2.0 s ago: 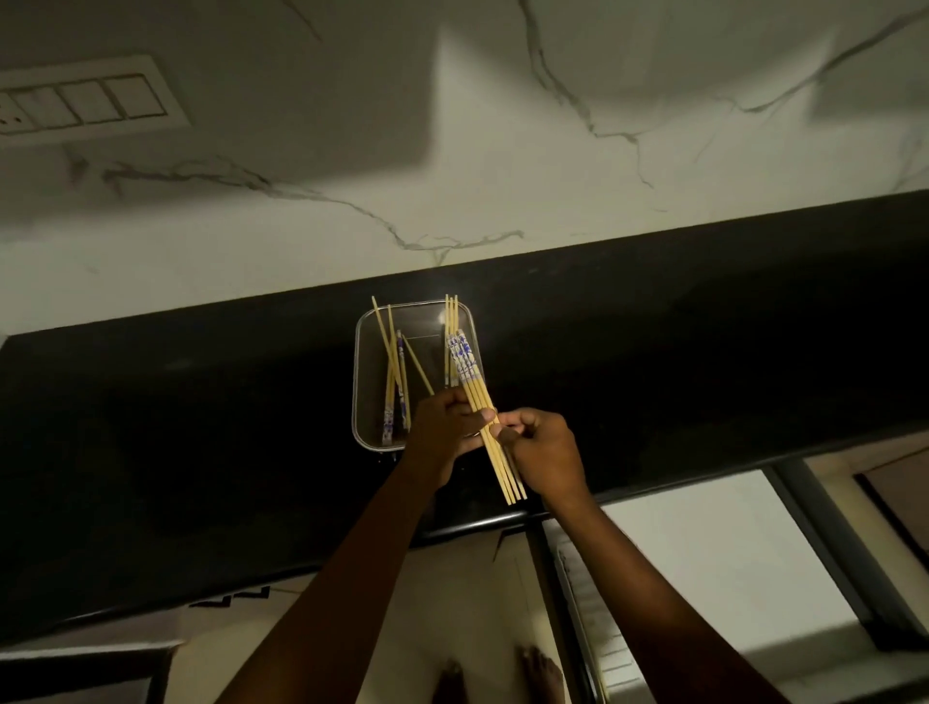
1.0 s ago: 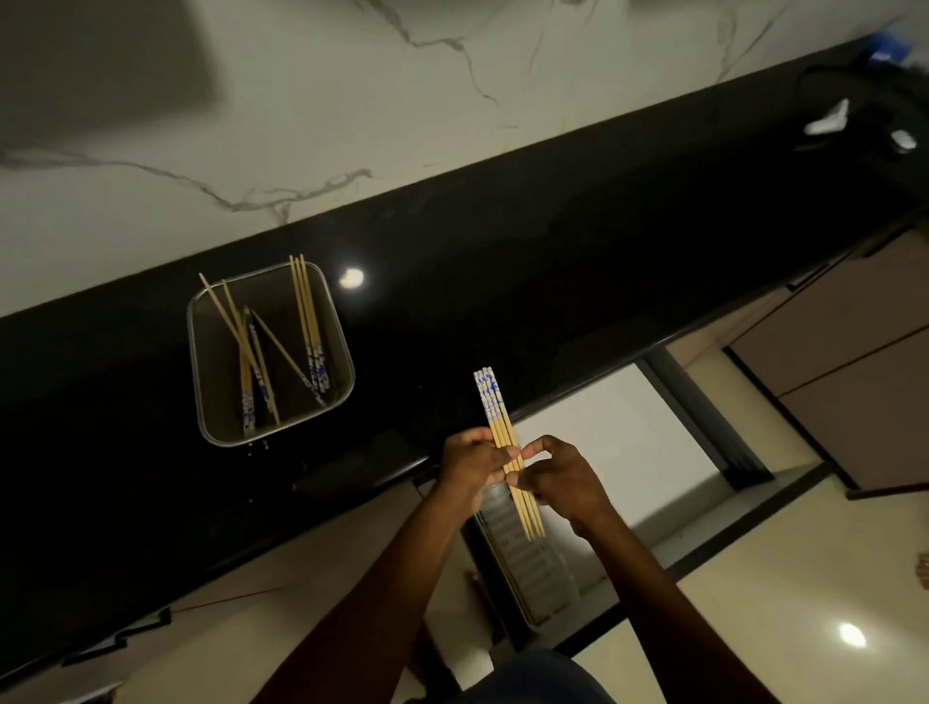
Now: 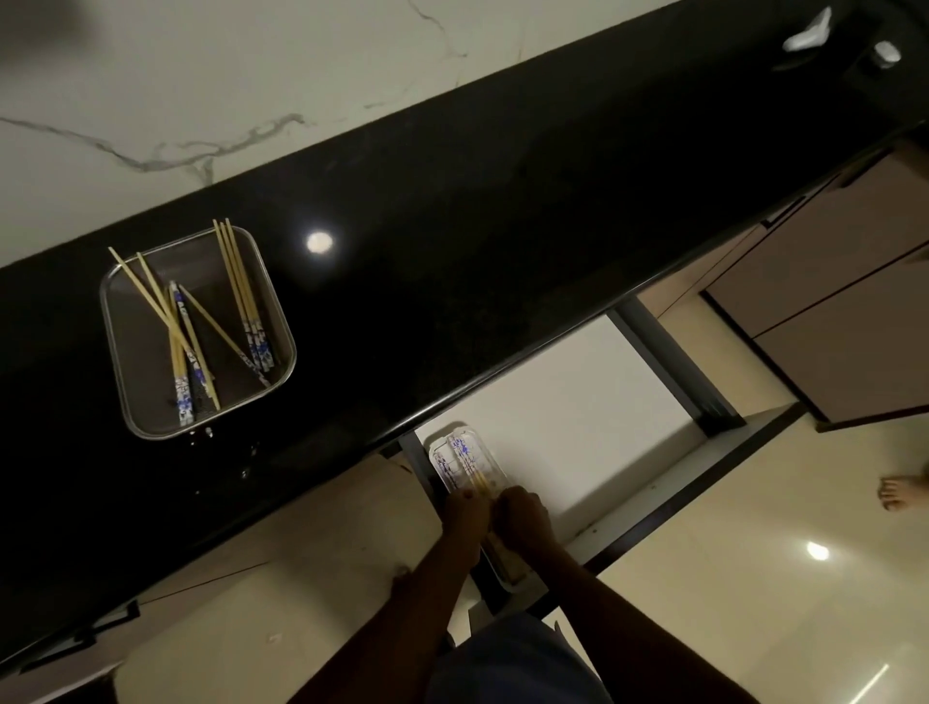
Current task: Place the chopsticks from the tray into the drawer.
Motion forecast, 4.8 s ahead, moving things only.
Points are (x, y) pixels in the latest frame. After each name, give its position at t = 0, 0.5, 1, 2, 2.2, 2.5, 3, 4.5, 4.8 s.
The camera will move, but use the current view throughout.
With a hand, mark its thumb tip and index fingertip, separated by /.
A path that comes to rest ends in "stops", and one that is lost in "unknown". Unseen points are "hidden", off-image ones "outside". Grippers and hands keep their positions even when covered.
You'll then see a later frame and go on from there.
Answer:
bunch of wooden chopsticks with blue-white ends: (485, 501) (472, 512) (471, 513) (472, 513) (473, 514) (454, 499) stops
wooden chopstick with blue-white end: (224, 335) (224, 335) (224, 335) (224, 335) (224, 335) (224, 335) (224, 335) (188, 355) (199, 389)
left hand: (482, 502)/(491, 500) (482, 508)/(483, 510) (471, 508)/(472, 508) (463, 508)/(468, 508) (456, 499)/(461, 504) (441, 472)/(445, 471) (311, 410)/(307, 396) (121, 336)/(171, 351) (160, 358)/(176, 359)
right hand: (499, 507)/(501, 516) (480, 514)/(489, 514) (477, 511)/(487, 507) (477, 508)/(485, 502) (477, 506)/(485, 499) (471, 480)/(474, 466) (362, 415)/(360, 396) (175, 327)/(157, 327) (152, 340)/(126, 333)

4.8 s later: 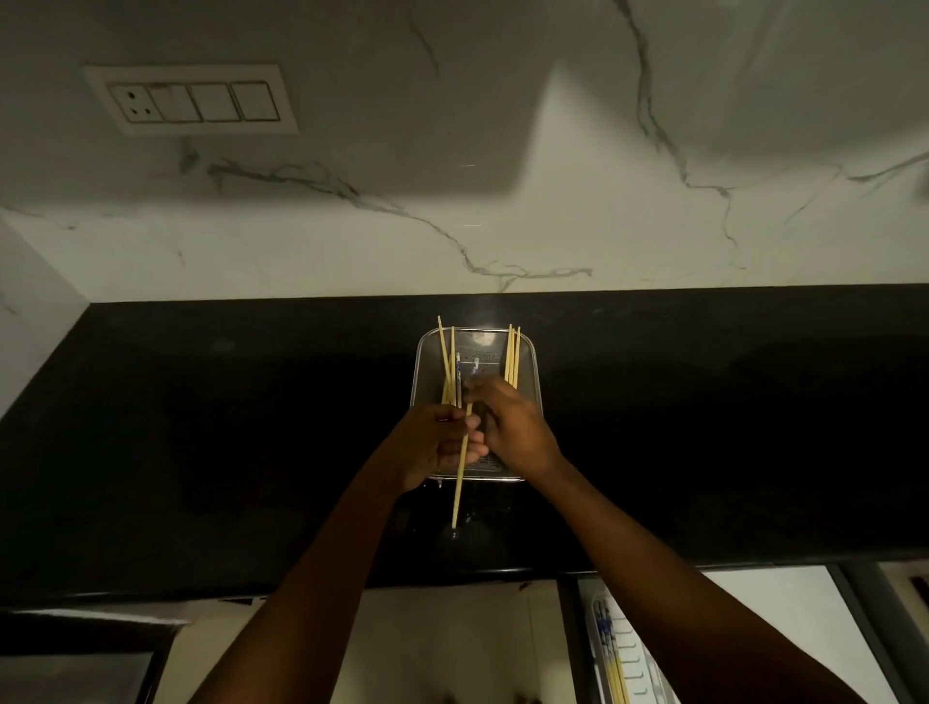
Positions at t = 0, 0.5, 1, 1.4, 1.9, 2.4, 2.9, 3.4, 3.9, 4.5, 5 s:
wooden chopstick with blue-white end: (463, 450) (421, 444) (427, 437) (443, 441) (426, 444) (414, 449) (421, 450) (442, 448) (456, 455) (435, 459) (418, 465)
wooden chopstick with blue-white end: (459, 395) (459, 395) (471, 412) (451, 436) (432, 439) (420, 446) (427, 446) (448, 445) (460, 452) (441, 457) (422, 462)
wooden chopstick with blue-white end: (453, 369) (453, 369) (453, 369) (453, 369) (453, 369) (453, 391) (439, 381) (467, 436) (465, 452) (446, 455) (427, 461)
left hand: (474, 422)/(477, 425) (419, 424)/(432, 426) (424, 419)/(434, 418) (438, 421)/(452, 420) (426, 425)/(434, 423) (412, 430)/(422, 428) (419, 432)/(430, 430) (443, 429)/(455, 429) (465, 439)/(467, 429) (441, 442)/(445, 436) (423, 446)/(426, 440)
right hand: (480, 408)/(466, 395) (456, 436)/(461, 433) (460, 446)/(466, 434) (451, 474)/(450, 464) (465, 422)/(464, 432) (454, 409)/(458, 412) (469, 403)/(465, 405) (470, 403)/(476, 366) (454, 409)/(474, 371) (465, 396)/(461, 405) (459, 405)/(460, 407)

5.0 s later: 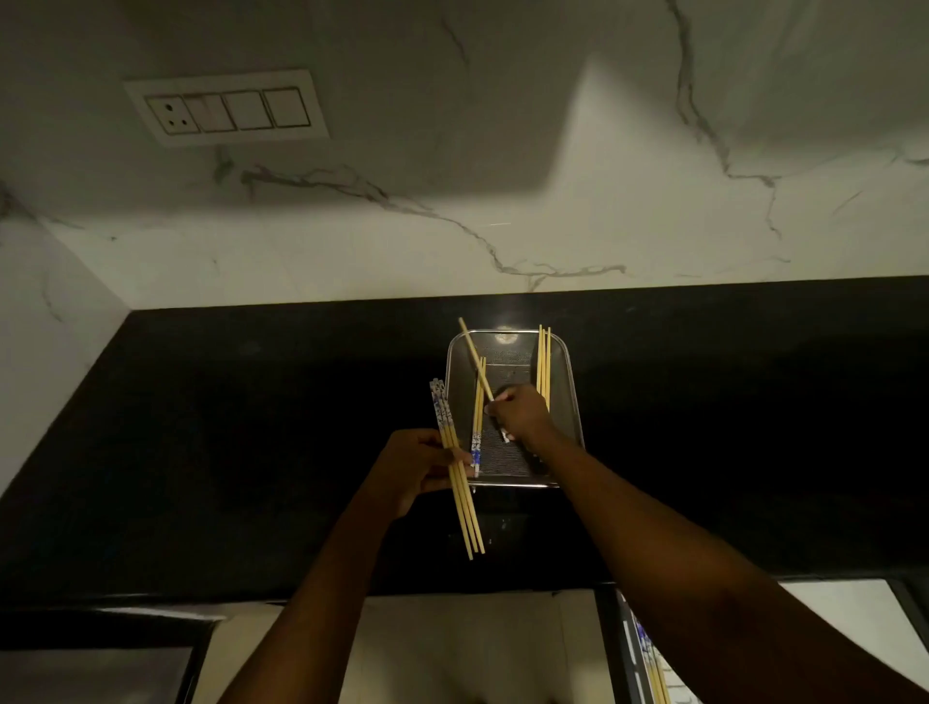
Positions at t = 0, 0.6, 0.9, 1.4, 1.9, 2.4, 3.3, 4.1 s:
wooden chopstick with blue-white end: (453, 470) (509, 472) (532, 475) (562, 504) (575, 520) (589, 524) (710, 611) (712, 703)
wooden chopstick with blue-white end: (457, 467) (515, 469) (538, 473) (569, 503) (582, 520) (596, 525) (718, 612) outside
wooden chopstick with blue-white end: (462, 466) (521, 469) (547, 475) (580, 507) (594, 524) (609, 530) (737, 620) outside
wooden chopstick with blue-white end: (483, 380) (516, 463) (558, 472) (584, 506) (601, 526) (614, 531) (740, 619) outside
left hand: (459, 452)/(461, 445) (514, 452)/(520, 446) (544, 463)/(550, 447) (583, 490)/(586, 474) (598, 509)/(599, 492) (611, 513)/(612, 495) (727, 602)/(727, 587) (720, 689)/outside
right hand: (493, 408)/(494, 411) (538, 409)/(524, 393) (570, 424)/(570, 394) (578, 451)/(591, 403) (595, 473)/(585, 405) (602, 465)/(600, 411) (715, 572)/(711, 572) (720, 680)/outside

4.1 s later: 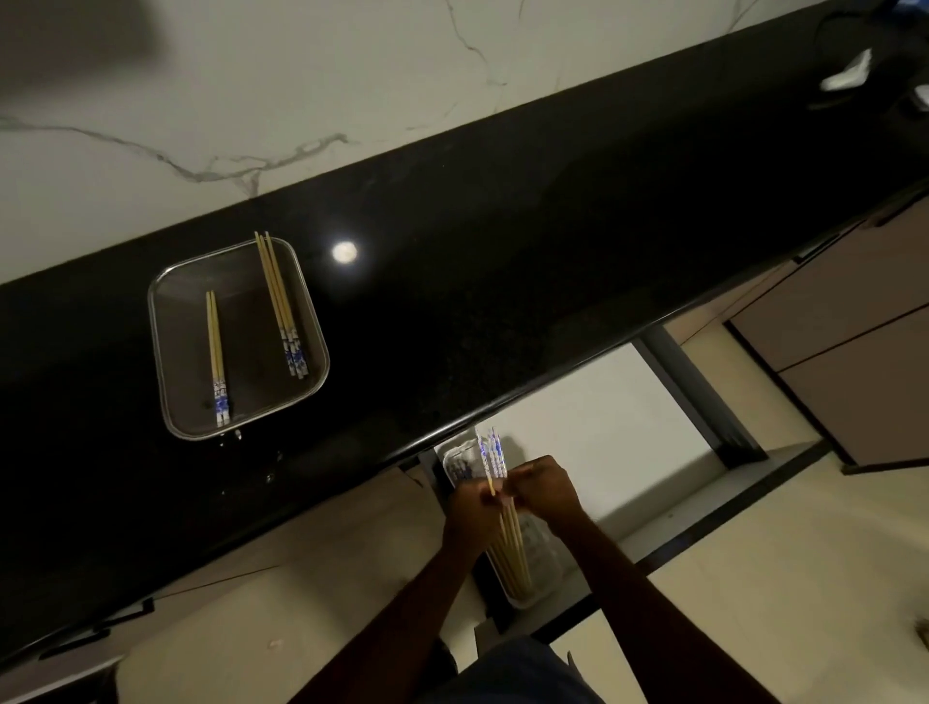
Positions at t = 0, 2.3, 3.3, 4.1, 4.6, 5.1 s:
wooden chopstick with blue-white end: (498, 509) (488, 529) hidden hidden hidden hidden
wooden chopstick with blue-white end: (502, 508) (493, 528) hidden hidden hidden hidden
wooden chopstick with blue-white end: (507, 508) (497, 526) hidden hidden hidden hidden
wooden chopstick with blue-white end: (511, 507) (501, 526) hidden hidden hidden hidden
left hand: (505, 494)/(510, 506) (488, 507)/(491, 510) (359, 421)/(363, 404) (226, 386)/(231, 373) (229, 380)/(235, 372) (237, 380)/(245, 374)
right hand: (501, 489)/(512, 503) (498, 525)/(501, 526) (404, 412)/(386, 413) (264, 335)/(269, 329) (273, 331)/(276, 326) (272, 325)/(288, 323)

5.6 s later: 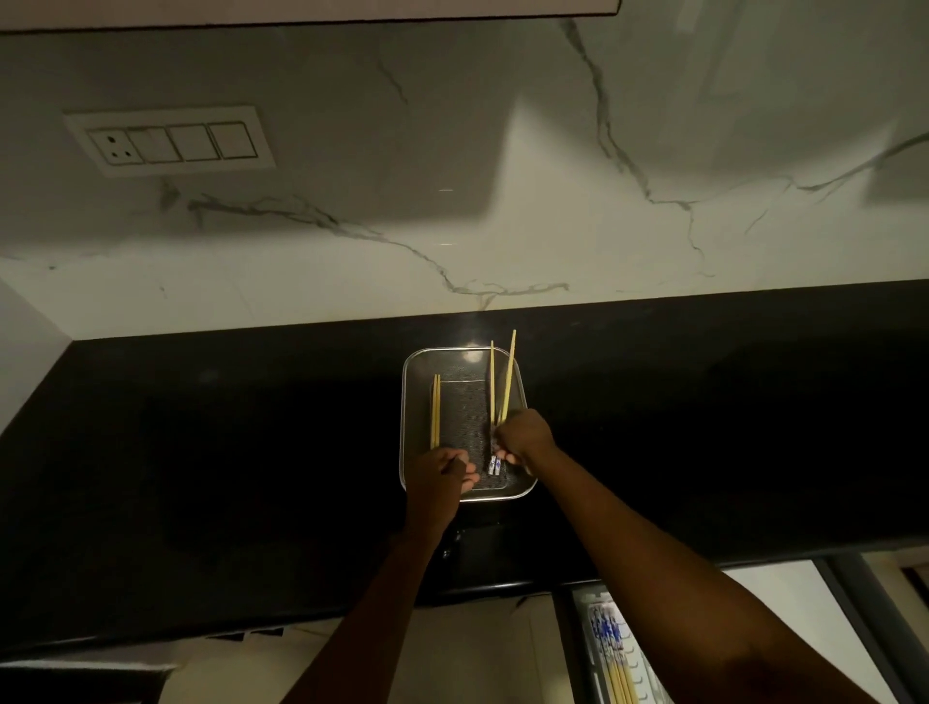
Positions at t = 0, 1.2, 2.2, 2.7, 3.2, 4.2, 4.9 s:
pair of wooden chopsticks with blue-white ends: (507, 398) (478, 480) (441, 494) (462, 486) (469, 501) (390, 518) (440, 503)
wooden chopstick with blue-white end: (492, 408) (492, 408) (476, 451) (482, 485) (477, 502) (397, 518) (448, 503)
wooden chopstick with blue-white end: (437, 431) (437, 431) (437, 431) (437, 431) (437, 431) (438, 433) (483, 482)
left hand: (463, 459)/(470, 459) (493, 463)/(501, 461) (443, 475)/(458, 478) (469, 470)/(482, 467) (480, 481)/(486, 478) (392, 498)/(400, 497) (448, 482)/(455, 482)
right hand: (497, 428)/(497, 433) (486, 422)/(492, 395) (497, 417)/(484, 414) (481, 437)/(486, 390) (474, 451)/(476, 417) (423, 457)/(432, 463) (474, 427)/(467, 422)

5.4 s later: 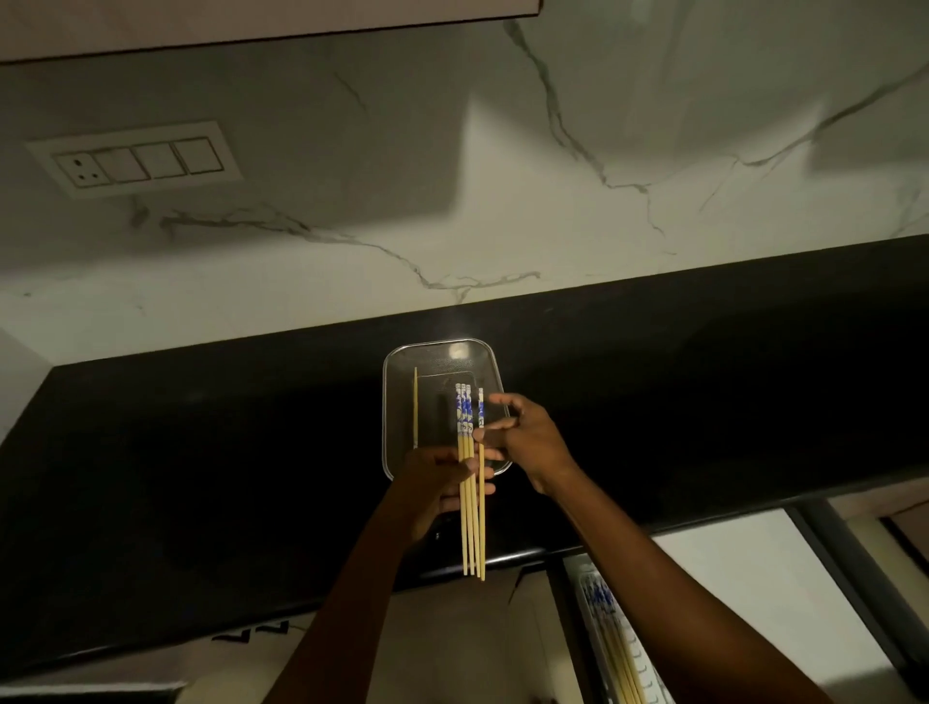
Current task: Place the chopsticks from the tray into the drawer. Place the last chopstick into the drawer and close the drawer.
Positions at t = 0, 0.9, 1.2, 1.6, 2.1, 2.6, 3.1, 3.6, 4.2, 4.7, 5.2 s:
pair of wooden chopsticks with blue-white ends: (466, 479) (523, 510) (578, 527) (655, 618) (637, 658) (632, 668) (631, 669) (633, 669) (642, 666) hidden hidden
wooden chopstick with blue-white end: (473, 479) (529, 512) (585, 530) (663, 621) (644, 659) (639, 668) (637, 669) (640, 669) (649, 666) hidden hidden
wooden chopstick with blue-white end: (482, 483) (534, 514) (591, 532) (668, 621) (649, 659) (643, 670) (642, 671) (644, 671) (654, 667) hidden hidden
left hand: (474, 461)/(483, 454) (538, 500)/(539, 492) (593, 519)/(598, 511) (670, 613)/(669, 601) (641, 655)/(645, 650) (633, 655)/(628, 651) (631, 646)/(617, 641) (636, 648)/(627, 647) (624, 625)/(631, 637) (598, 525)/(584, 501) (439, 433)/(415, 402)
right hand: (476, 435)/(486, 400) (551, 446)/(557, 406) (611, 480)/(603, 464) (662, 595)/(660, 598) (653, 628)/(645, 631) (635, 625)/(632, 637) (632, 630)/(630, 642) (641, 638)/(634, 646) (641, 625)/(633, 635) (622, 529)/(633, 492) (465, 421)/(472, 381)

